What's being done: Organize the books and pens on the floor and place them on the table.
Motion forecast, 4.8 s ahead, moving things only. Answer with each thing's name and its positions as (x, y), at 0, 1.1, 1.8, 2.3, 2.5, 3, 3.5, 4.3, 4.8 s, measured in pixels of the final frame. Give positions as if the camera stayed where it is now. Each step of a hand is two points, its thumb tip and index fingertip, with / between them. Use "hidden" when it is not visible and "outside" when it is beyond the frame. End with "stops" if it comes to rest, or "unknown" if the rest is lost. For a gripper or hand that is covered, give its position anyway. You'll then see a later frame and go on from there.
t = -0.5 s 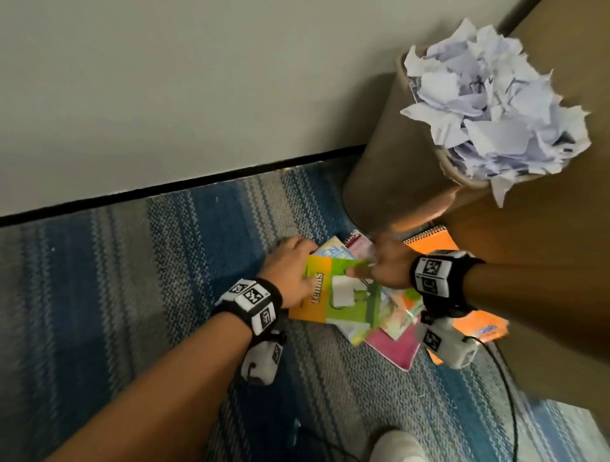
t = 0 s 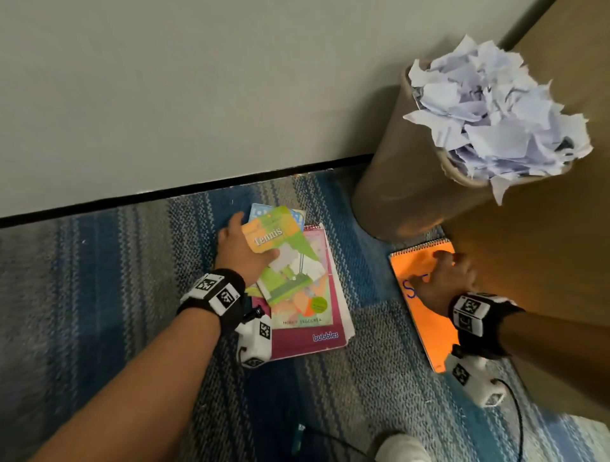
green and orange Tennis book: (283, 253) (165, 260) (47, 275) (47, 275) (47, 275) (47, 275) (66, 265) (200, 241) (269, 282)
light blue Queen book: (286, 215) (166, 233) (73, 266) (73, 266) (73, 266) (73, 266) (75, 276) (117, 211) (229, 250)
pastel illustrated paperback: (303, 300) (241, 285) (223, 276) (199, 283) (192, 254) (260, 280) (261, 286) (261, 286) (249, 245)
pink steno notebook: (310, 310) (223, 314) (223, 314) (211, 306) (208, 277) (273, 294) (273, 294) (273, 294) (287, 301)
orange steno notebook: (435, 303) (327, 297) (303, 291) (300, 288) (301, 288) (287, 354) (282, 358) (282, 358) (293, 360)
left hand: (275, 252)/(241, 215) (149, 257)/(119, 223) (223, 273)/(177, 250) (192, 263)/(175, 253) (180, 226)/(186, 220) (244, 281)/(233, 264) (76, 251)/(30, 248) (204, 236)/(189, 220) (265, 276)/(225, 268)
right hand: (407, 275)/(433, 262) (332, 281)/(352, 279) (330, 277)/(333, 266) (323, 271)/(326, 258) (320, 266)/(321, 258) (295, 284)/(305, 262) (292, 268)/(308, 247) (279, 295)/(300, 261) (276, 280)/(311, 263)

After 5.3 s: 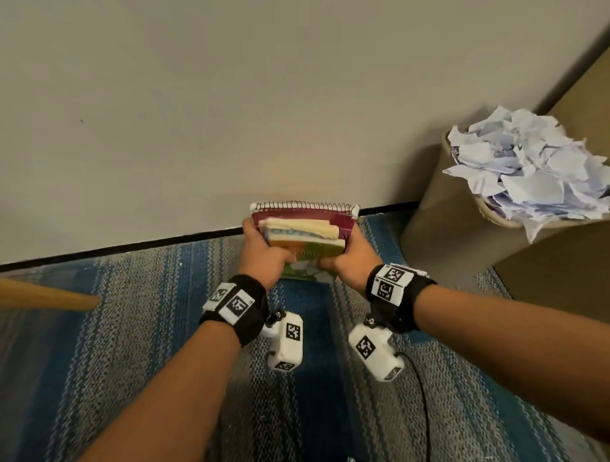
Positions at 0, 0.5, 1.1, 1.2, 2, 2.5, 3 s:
green and orange Tennis book: (305, 259) (303, 271) (282, 216) (259, 207) hidden hidden hidden
light blue Queen book: (301, 235) (298, 243) outside outside hidden hidden hidden
pastel illustrated paperback: (301, 226) (305, 237) (265, 165) (242, 157) hidden hidden hidden
pink steno notebook: (305, 217) (308, 226) (263, 157) (240, 146) hidden outside hidden
left hand: (293, 261)/(272, 221) (293, 273)/(274, 235) (279, 234)/(246, 211) (265, 234)/(226, 209) unknown
right hand: (314, 270)/(325, 225) (314, 273)/(338, 227) (297, 211)/(308, 187) (281, 199)/(295, 175) unknown

